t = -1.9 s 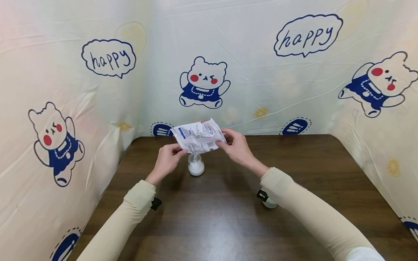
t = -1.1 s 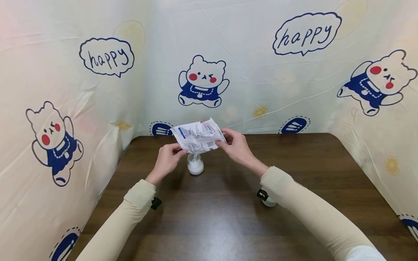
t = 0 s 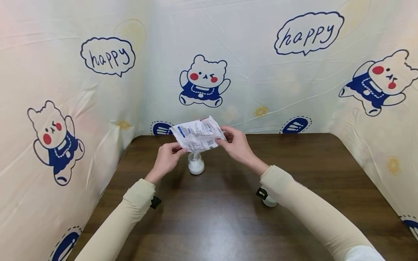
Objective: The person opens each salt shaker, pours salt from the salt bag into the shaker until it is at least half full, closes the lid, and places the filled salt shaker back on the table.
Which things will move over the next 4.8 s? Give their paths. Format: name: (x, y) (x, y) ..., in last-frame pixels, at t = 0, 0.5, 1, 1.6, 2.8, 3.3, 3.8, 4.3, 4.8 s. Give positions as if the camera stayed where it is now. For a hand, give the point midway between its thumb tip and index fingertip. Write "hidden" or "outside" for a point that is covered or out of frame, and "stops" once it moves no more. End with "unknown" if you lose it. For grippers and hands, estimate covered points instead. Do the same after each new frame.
white printed salt bag: (199, 135) (199, 135) (199, 136) (198, 136) (206, 142) (209, 144) (211, 144) (213, 147) (214, 148)
right hand: (210, 136) (210, 137) (211, 137) (210, 136) (216, 147) (218, 152) (219, 157) (218, 161) (217, 164)

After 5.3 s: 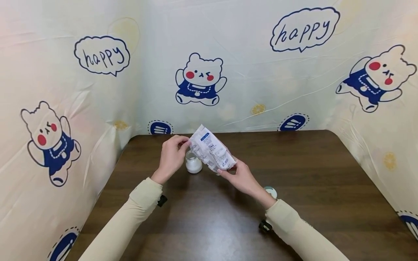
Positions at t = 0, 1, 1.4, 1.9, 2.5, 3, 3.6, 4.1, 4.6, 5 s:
white printed salt bag: (212, 150) (215, 155) (216, 159) (218, 162) (221, 166) (223, 169) stops
left hand: (184, 142) (189, 141) (192, 141) (197, 142) (205, 145) (209, 148) (209, 158) (212, 175) (213, 176) (214, 178)
right hand: (213, 165) (212, 169) (214, 172) (215, 174) (216, 167) (221, 167) (222, 169) (223, 166) stops

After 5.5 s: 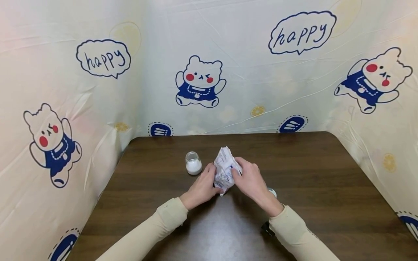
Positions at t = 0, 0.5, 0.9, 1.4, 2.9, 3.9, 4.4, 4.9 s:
white printed salt bag: (225, 170) (227, 169) (228, 169) (232, 168) (245, 165) (254, 163) (258, 161) (261, 159)
left hand: (215, 182) (216, 181) (217, 182) (221, 180) (232, 175) (239, 173) (243, 171) (246, 172)
right hand: (226, 165) (227, 165) (228, 165) (231, 164) (247, 161) (258, 157) (264, 155) (268, 153)

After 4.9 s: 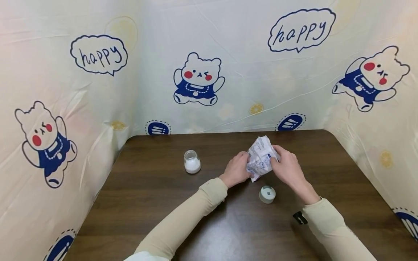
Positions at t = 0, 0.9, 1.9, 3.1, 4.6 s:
white printed salt bag: (261, 157) (267, 155) stops
right hand: (267, 151) (272, 148) (272, 149) (278, 151) (269, 155)

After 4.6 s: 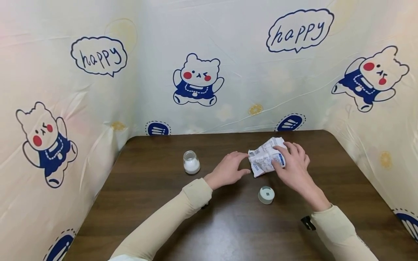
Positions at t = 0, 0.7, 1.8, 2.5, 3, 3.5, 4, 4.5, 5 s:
left hand: (243, 163) (231, 172) (193, 177) (180, 166) (184, 163) (186, 162) (187, 162) (188, 162) (190, 164)
right hand: (268, 156) (258, 168) (259, 178) (258, 186) (257, 190) (256, 191) (255, 195) stops

